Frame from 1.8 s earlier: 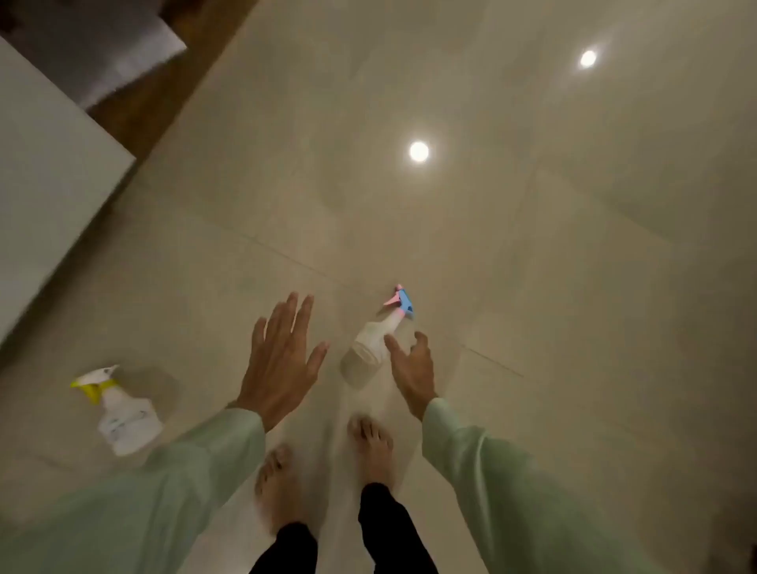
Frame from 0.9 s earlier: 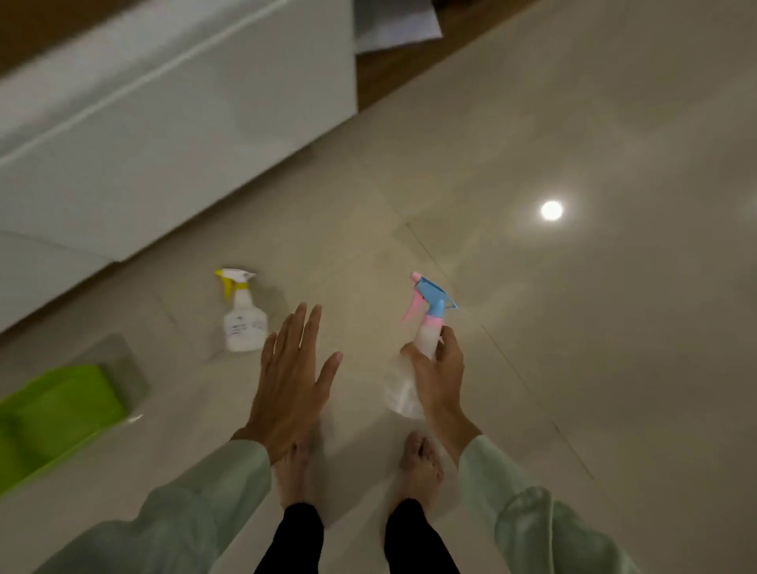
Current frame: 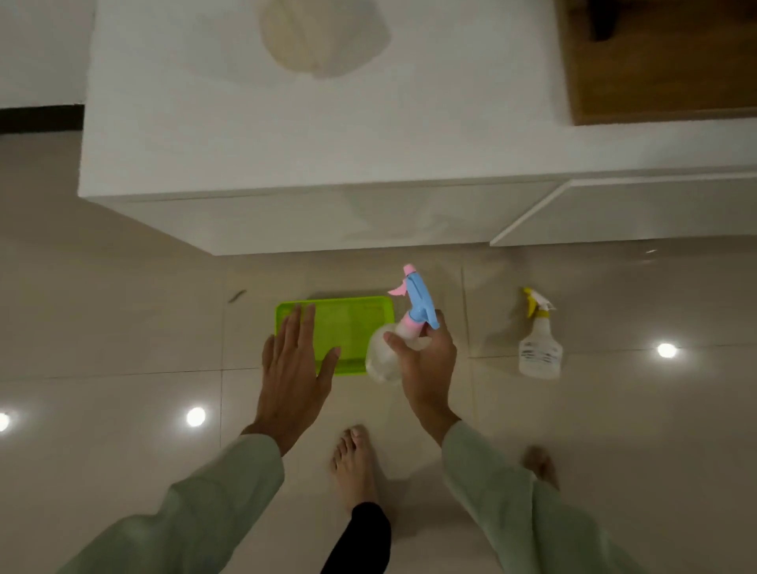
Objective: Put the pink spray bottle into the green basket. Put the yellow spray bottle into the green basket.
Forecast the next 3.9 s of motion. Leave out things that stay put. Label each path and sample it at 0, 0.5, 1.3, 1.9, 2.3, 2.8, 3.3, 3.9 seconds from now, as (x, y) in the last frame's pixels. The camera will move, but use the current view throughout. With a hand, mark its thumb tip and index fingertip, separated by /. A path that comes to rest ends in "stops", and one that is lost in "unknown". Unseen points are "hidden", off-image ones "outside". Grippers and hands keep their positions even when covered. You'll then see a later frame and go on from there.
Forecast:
spray bottle with pink and blue trigger: (401, 333) (366, 313) (362, 320) stops
spray bottle with yellow trigger: (539, 341) (539, 341) (539, 341) (537, 339) (542, 342) (404, 328) (295, 323) (299, 327)
left hand: (336, 346)/(309, 307) (329, 330)/(308, 302) (423, 341)/(404, 302) (519, 339)/(505, 307) (513, 349)/(493, 313) (328, 361)/(301, 315) (257, 338)/(241, 306) (258, 340)/(251, 306)
right hand: (383, 335)/(408, 321) (354, 321)/(369, 311) (471, 337)/(496, 318) (531, 328)/(542, 333) (534, 343)/(538, 337) (399, 334)/(409, 310) (284, 327)/(297, 318) (295, 342)/(312, 316)

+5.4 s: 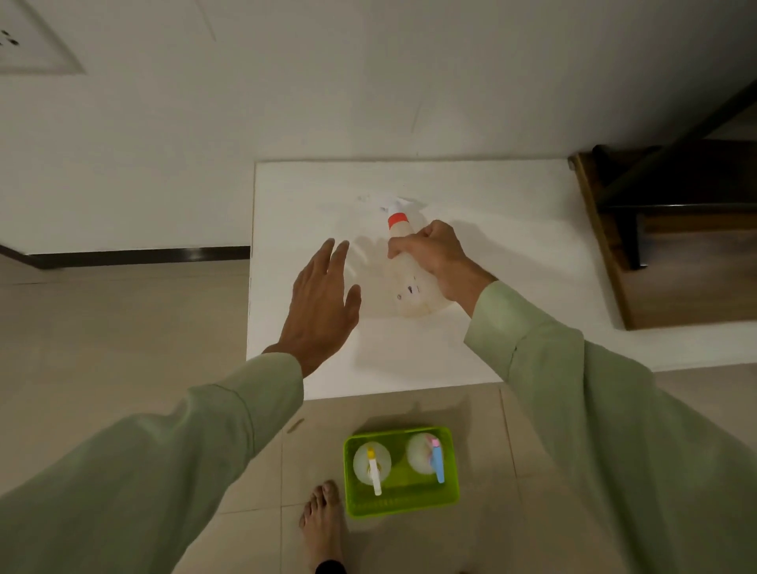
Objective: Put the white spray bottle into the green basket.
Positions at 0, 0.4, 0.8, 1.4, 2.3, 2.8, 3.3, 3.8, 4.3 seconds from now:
white spray bottle with red collar: (409, 265) (463, 350) (469, 527) (405, 492) (407, 494) (407, 494) (404, 486) (403, 482) (407, 487)
left hand: (355, 285)/(342, 242) (388, 402)/(369, 346) (417, 543)/(396, 486) (367, 512)/(355, 473) (375, 471)/(363, 467) (382, 473)/(367, 462) (384, 480)/(366, 463) (349, 496)/(326, 481) (345, 504)/(352, 487)
right hand: (386, 250)/(409, 243) (456, 348)/(460, 331) (456, 545)/(474, 504) (395, 493)/(407, 487) (430, 467)/(437, 452) (433, 471)/(452, 458) (399, 496)/(410, 479) (445, 491)/(457, 475) (462, 494)/(451, 475)

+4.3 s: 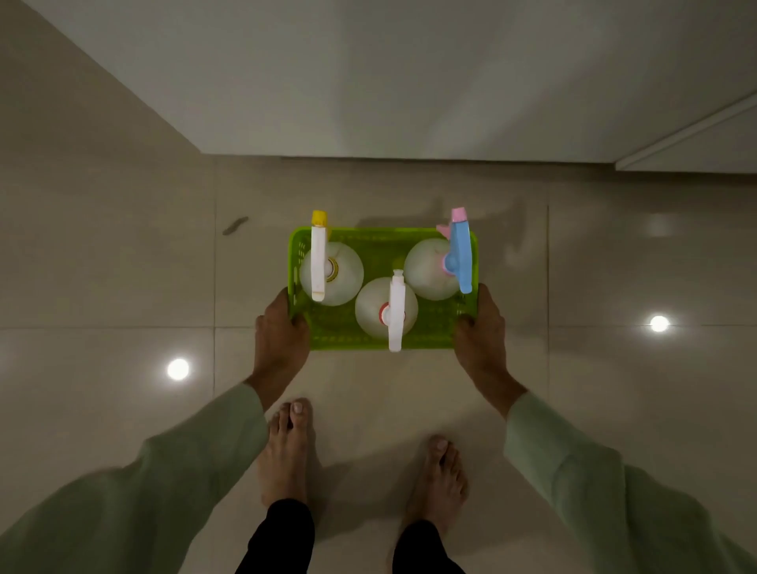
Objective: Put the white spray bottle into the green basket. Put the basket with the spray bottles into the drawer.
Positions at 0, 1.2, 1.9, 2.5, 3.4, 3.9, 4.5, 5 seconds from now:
spray bottle with pink and blue trigger: (442, 264) outside outside outside outside outside outside outside
spray bottle with yellow trigger: (328, 267) outside outside outside outside outside outside outside
white spray bottle with red collar: (388, 310) outside outside outside outside outside outside (645, 13)
green plastic basket: (383, 289) outside outside outside outside outside outside (551, 13)
white drawer: (410, 75) (410, 75) (415, 107) (432, 145) (486, 206) (559, 200) stops
left hand: (290, 320)/(305, 303) outside (297, 142)/(326, 171) (295, 180)/(325, 198) (337, 411)/(349, 343) unknown
right hand: (472, 327)/(459, 301) outside (518, 131)/(456, 160) (496, 184)/(454, 197) (550, 431)/(504, 342) unknown

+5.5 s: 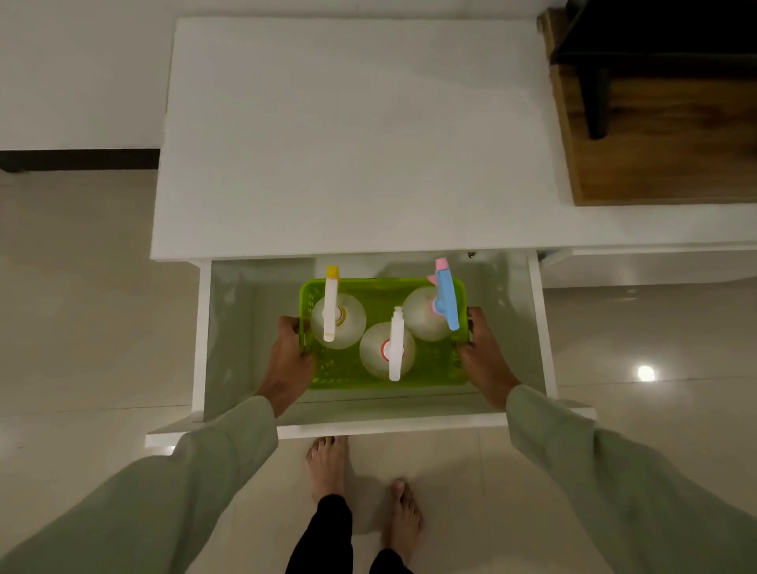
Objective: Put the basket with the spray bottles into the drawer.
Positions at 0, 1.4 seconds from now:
spray bottle with pink and blue trigger: (434, 307) (415, 318)
left hand: (305, 356)/(304, 328) (336, 439)/(342, 415)
right hand: (464, 348)/(453, 322) (427, 419)/(425, 401)

